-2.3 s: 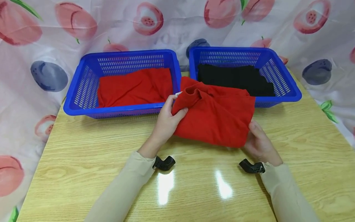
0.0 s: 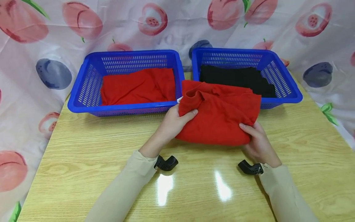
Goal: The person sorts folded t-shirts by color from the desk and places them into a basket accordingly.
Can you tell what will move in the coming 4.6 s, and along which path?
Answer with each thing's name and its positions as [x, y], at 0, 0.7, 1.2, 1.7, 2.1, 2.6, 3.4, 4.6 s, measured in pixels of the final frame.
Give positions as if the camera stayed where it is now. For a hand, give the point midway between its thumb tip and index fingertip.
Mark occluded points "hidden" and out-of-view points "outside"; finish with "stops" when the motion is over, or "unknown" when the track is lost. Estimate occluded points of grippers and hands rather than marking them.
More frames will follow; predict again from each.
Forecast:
folded red t-shirt with white tag: [218, 113] [220, 104] [201, 82] [180, 70] [167, 63] [146, 62] [134, 70] [136, 76]
left hand: [197, 108] [197, 104] [169, 82] [146, 72] [135, 66] [116, 67] [101, 67] [112, 71]
right hand: [239, 118] [245, 107] [229, 85] [212, 71] [202, 64] [185, 64] [167, 69] [159, 82]

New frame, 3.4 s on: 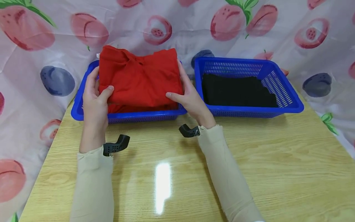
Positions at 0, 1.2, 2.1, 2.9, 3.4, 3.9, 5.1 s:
folded red t-shirt with white tag: [140, 78] [141, 84] [139, 86] [144, 86] [145, 86] [145, 88] [142, 91]
left hand: [107, 75] [117, 79] [120, 84] [129, 86] [133, 88] [132, 89] [123, 93]
right hand: [172, 77] [163, 89] [157, 93] [157, 93] [156, 95] [157, 96] [161, 101]

